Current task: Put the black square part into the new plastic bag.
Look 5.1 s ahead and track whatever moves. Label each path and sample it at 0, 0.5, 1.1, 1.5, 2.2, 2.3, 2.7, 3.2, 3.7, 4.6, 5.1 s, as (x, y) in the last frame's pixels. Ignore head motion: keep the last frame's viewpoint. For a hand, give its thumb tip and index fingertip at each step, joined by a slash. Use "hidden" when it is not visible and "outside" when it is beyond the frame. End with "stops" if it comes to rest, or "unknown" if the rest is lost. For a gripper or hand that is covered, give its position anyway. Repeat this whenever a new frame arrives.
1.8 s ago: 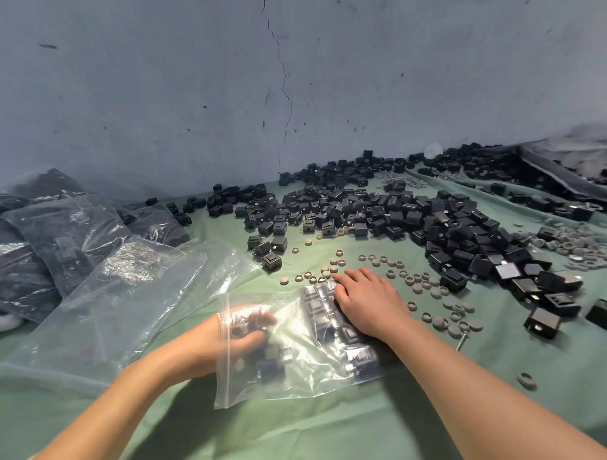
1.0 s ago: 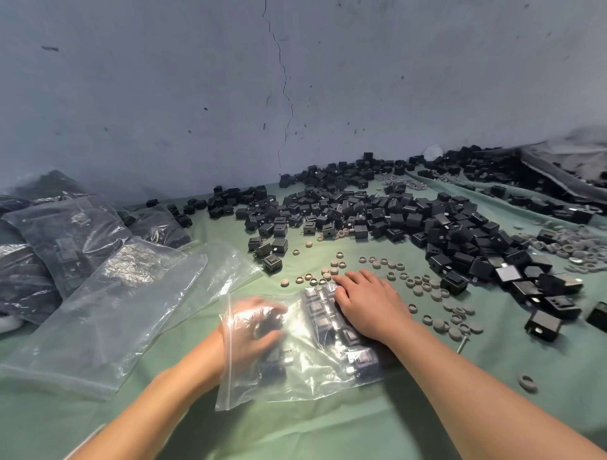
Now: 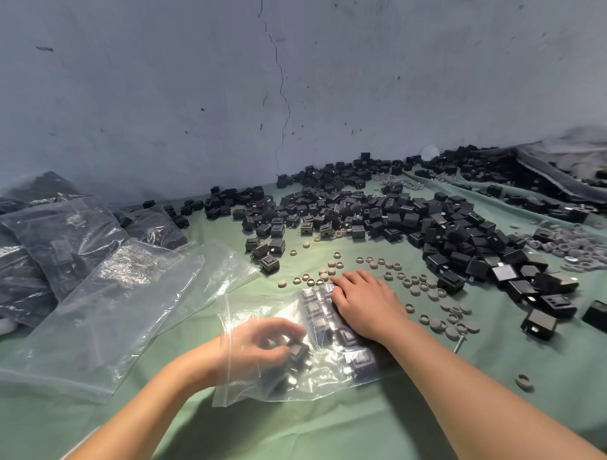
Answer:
black square part: (296, 351) (310, 347) (326, 342) stops
black square part: (275, 377) (275, 377) hidden hidden (284, 381) (287, 374) (306, 377) (314, 376) (324, 369) (335, 365) (335, 366)
left hand: (287, 348)/(303, 337) (314, 352)/(311, 340) (326, 354)/(315, 353) (325, 352)/(315, 354) (284, 374)/(287, 357) (288, 370)/(289, 353) (293, 371)/(306, 360) (301, 369)/(314, 359) (311, 370)/(304, 363) (328, 369)/(292, 359) (229, 298)/(239, 301)

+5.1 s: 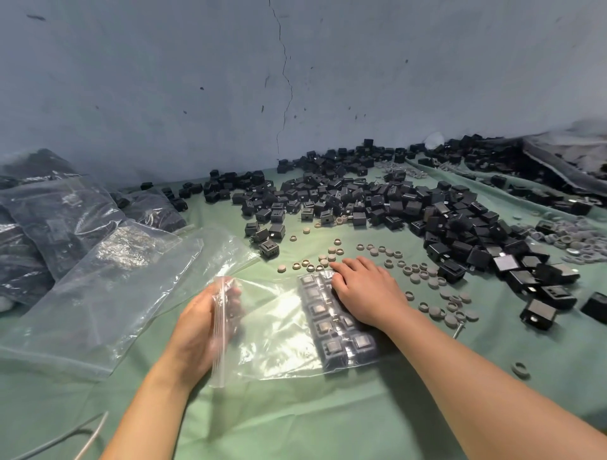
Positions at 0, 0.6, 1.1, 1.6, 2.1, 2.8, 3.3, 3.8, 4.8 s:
handful of black square parts: (265, 238) (265, 238) (265, 238) (265, 238) (257, 223) (255, 239) (283, 211) (308, 223) (128, 311)
left hand: (228, 281)/(238, 284) (177, 286)/(175, 287) (180, 257)/(190, 254) (164, 249)/(169, 246) (164, 248)/(168, 247) (168, 250)/(170, 247) (166, 250)/(170, 246) (155, 260)/(168, 268) (103, 295)/(144, 293)
right hand: (337, 272)/(331, 258) (333, 271)/(330, 253) (310, 238)/(309, 218) (249, 236)/(252, 213) (241, 229)/(248, 217) (232, 247)/(245, 235) (280, 186)/(268, 202) (312, 192)/(286, 206) (116, 290)/(127, 286)

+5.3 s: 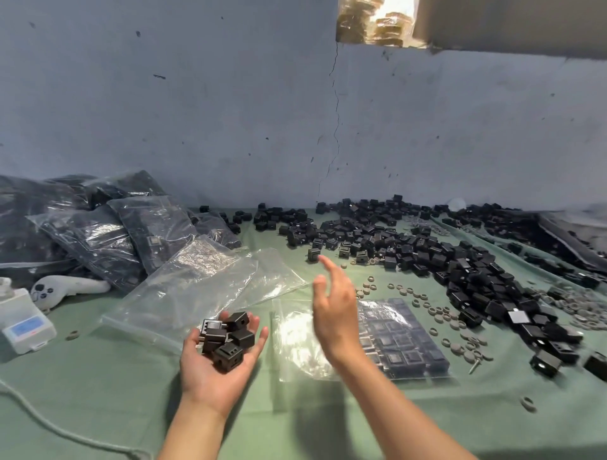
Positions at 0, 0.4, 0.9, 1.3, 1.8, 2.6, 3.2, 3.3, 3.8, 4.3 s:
clear zip bag with rows of black parts: (358, 340) (358, 340) (351, 344) (350, 344) (350, 347) stops
handful of black square parts: (227, 340) (255, 332) (280, 342) (302, 352) (309, 345) (312, 345) (321, 343) stops
left hand: (208, 324)/(225, 312) (244, 318)/(259, 304) (271, 321)/(274, 309) (289, 315)/(285, 309) (306, 322)/(312, 318) (324, 314)/(320, 322) (335, 327)/(337, 310) (336, 326)/(337, 310) (324, 337)/(331, 317) (328, 327)/(323, 325)
right hand: (316, 275)/(318, 257) (381, 306)/(385, 291) (377, 312)/(382, 296) (376, 312)/(382, 297) (376, 291)/(373, 282) (360, 301)/(356, 296) stops

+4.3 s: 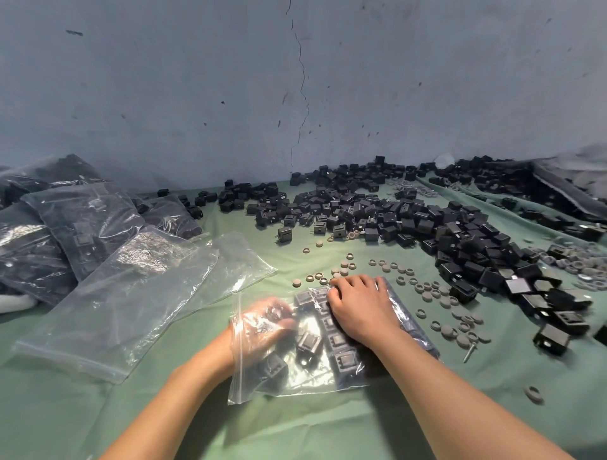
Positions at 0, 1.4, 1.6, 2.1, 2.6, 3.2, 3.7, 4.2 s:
handful of black square parts: (290, 341) (291, 338) (291, 338) (293, 338) (297, 337) (302, 334) stops
left hand: (295, 324)/(290, 321) (286, 323)/(293, 321) (298, 334)/(291, 317) (296, 331)/(285, 313) (287, 358)/(292, 338) (312, 336)/(312, 328) (305, 325)/(298, 331) (300, 317)/(305, 324)

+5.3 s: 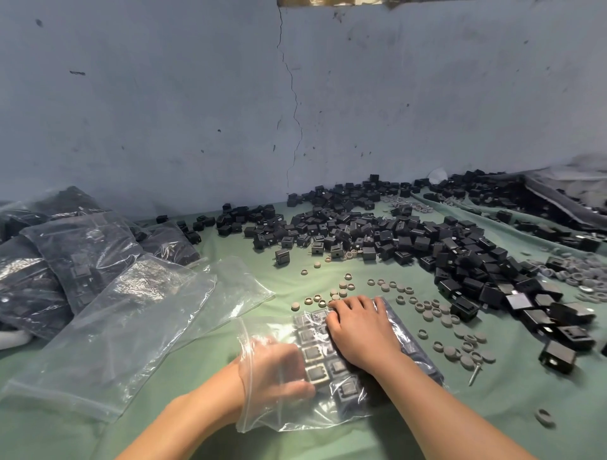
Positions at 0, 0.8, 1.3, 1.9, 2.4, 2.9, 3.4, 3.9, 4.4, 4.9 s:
black square part: hidden (257, 386) (257, 400) (280, 411) (306, 404) (308, 403) (310, 410) (306, 400) (308, 403) (314, 407)
left hand: (314, 384)/(304, 383) (258, 391)/(257, 369) (266, 400)/(267, 389) (269, 404)/(278, 389) (296, 403)/(296, 397) (311, 385)/(305, 398) (305, 389)/(299, 398) (313, 370)/(297, 391) (314, 381)/(306, 394) (318, 391)/(312, 406)

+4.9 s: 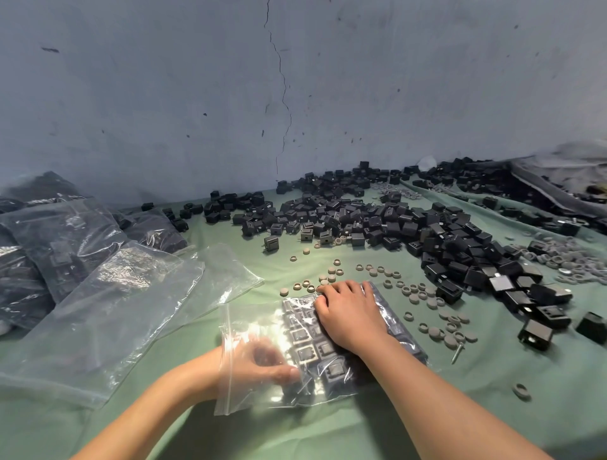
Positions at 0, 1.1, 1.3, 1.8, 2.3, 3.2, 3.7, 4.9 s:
clear zip bag with rows of black parts: (313, 351) (312, 352) (308, 357) (301, 344) stops
handful of black square parts: hidden hidden hidden (270, 235) (270, 235) (271, 248) (254, 280) (157, 359)
small cluster of black square parts: hidden hidden hidden (306, 222) (306, 222) (292, 246) (290, 270) (301, 274)
left hand: (305, 372)/(299, 386) (298, 379)/(277, 378) (291, 379)/(268, 375) (246, 267)/(240, 245) (294, 242)/(271, 209) (289, 258)/(280, 239) (270, 293)/(262, 265) (143, 330)/(168, 320)
right hand: (322, 294)/(321, 287) (322, 294)/(318, 286) (320, 288)/(315, 285) (308, 243)/(308, 233) (290, 231)/(293, 207) (288, 252)/(288, 243) (293, 259)/(296, 234) (320, 300)/(328, 277)

